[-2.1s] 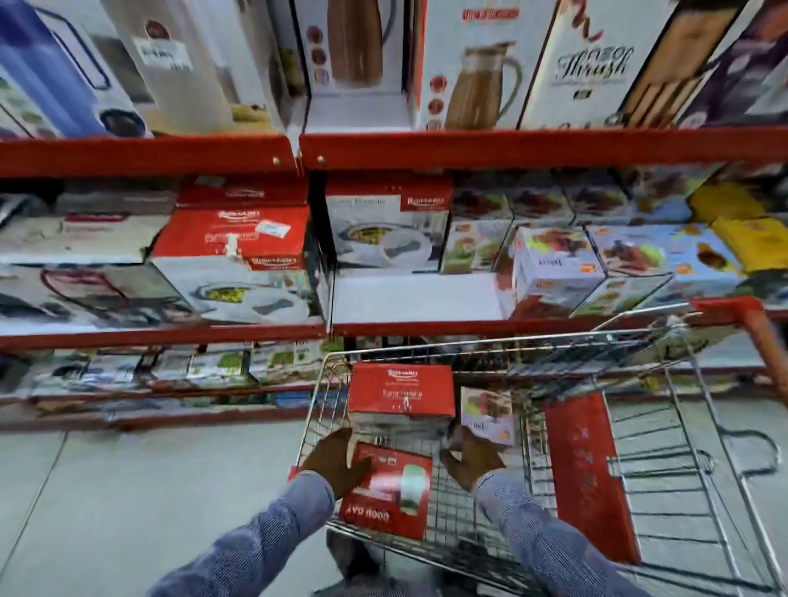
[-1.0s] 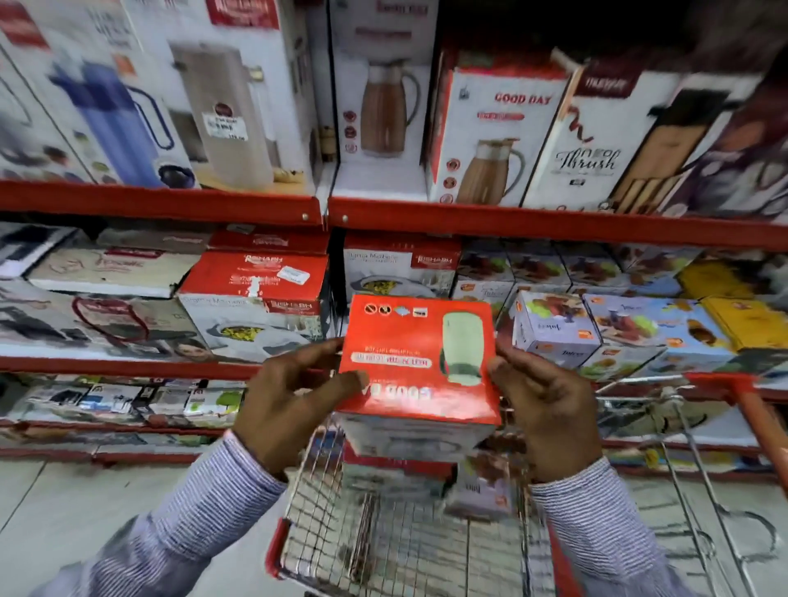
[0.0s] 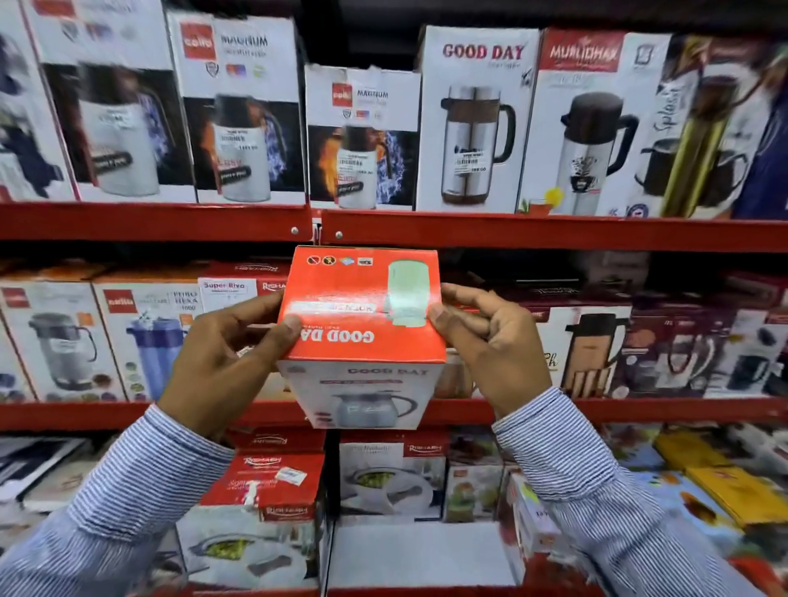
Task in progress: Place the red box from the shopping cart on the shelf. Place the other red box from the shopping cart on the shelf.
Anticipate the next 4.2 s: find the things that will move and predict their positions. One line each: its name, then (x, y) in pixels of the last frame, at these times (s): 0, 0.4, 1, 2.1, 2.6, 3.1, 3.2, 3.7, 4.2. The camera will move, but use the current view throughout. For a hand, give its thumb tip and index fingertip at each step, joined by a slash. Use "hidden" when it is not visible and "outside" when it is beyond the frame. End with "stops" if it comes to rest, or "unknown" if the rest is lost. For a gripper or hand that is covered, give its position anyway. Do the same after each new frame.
red and white Good Day jug box: (363, 335) (361, 316) (375, 330) (370, 339) stops
red Rishabh casserole box: outside outside outside outside outside outside outside outside (409, 589)
left hand: (298, 324)/(308, 294) (298, 307)/(305, 279) (332, 306)/(331, 290) (383, 443)/(367, 377) outside outside outside outside (342, 572)/(336, 576)
right hand: (431, 311)/(436, 288) (419, 292)/(425, 270) (415, 298)/(418, 285) (422, 414)/(436, 359) outside/(484, 594) outside outside outside (483, 569)/(487, 591)

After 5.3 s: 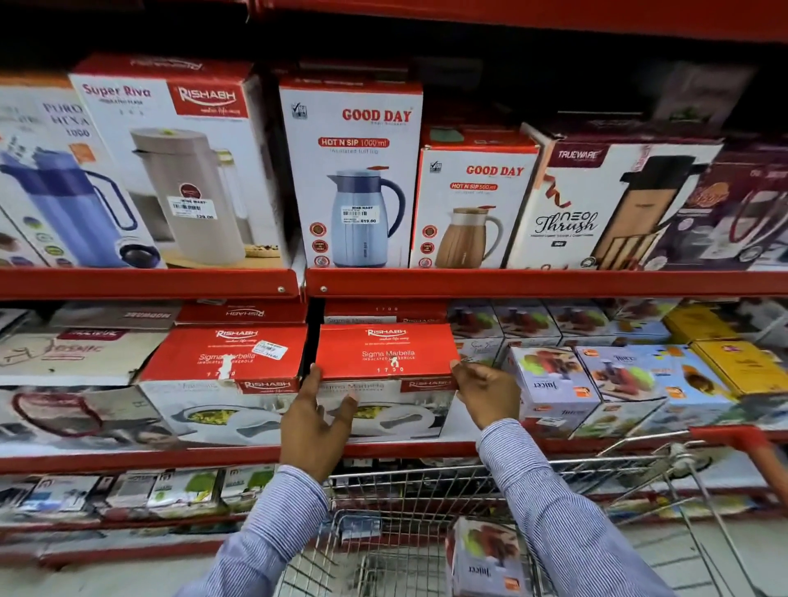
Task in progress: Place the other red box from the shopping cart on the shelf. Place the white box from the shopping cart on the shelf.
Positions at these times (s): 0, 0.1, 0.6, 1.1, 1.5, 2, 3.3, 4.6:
small white juicer box: (486, 560) (486, 560) (486, 560) (495, 553) (507, 548) (525, 476) (501, 390) (499, 389)
left hand: (351, 397)/(315, 367) (366, 406)/(330, 368) (460, 519)/(432, 468) (492, 575)/(483, 574) (491, 551)/(491, 558) (487, 476)/(478, 472) (474, 410)/(462, 391) (481, 411)/(484, 354)
right hand: (451, 363)/(454, 366) (448, 366)/(454, 363) (521, 477)/(519, 466) (533, 569)/(526, 560) (530, 546)/(525, 564) (554, 468)/(553, 469) (525, 397)/(527, 398) (521, 409)/(525, 364)

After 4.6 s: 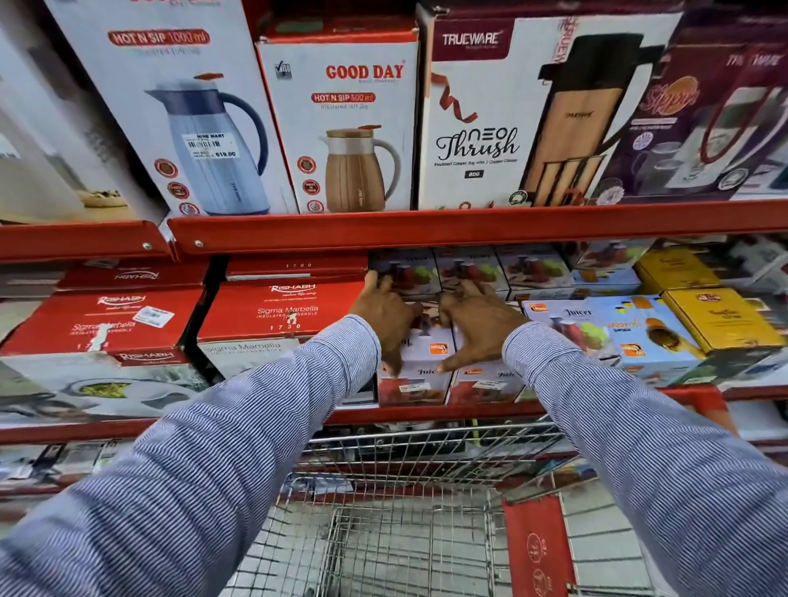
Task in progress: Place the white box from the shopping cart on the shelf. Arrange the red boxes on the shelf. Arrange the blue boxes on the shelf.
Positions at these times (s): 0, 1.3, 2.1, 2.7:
red Rishabh casserole box: (281, 330) (280, 346) (280, 351) (223, 356)
small white juicer box: (415, 353) (399, 344) (399, 344) hidden
left hand: (399, 377)/(411, 313) (238, 401)/(222, 386) (239, 405)/(229, 387) (141, 196)/(111, 164)
right hand: (440, 374)/(451, 323) (333, 372)/(361, 330) (360, 392)/(371, 347) (239, 191)/(263, 135)

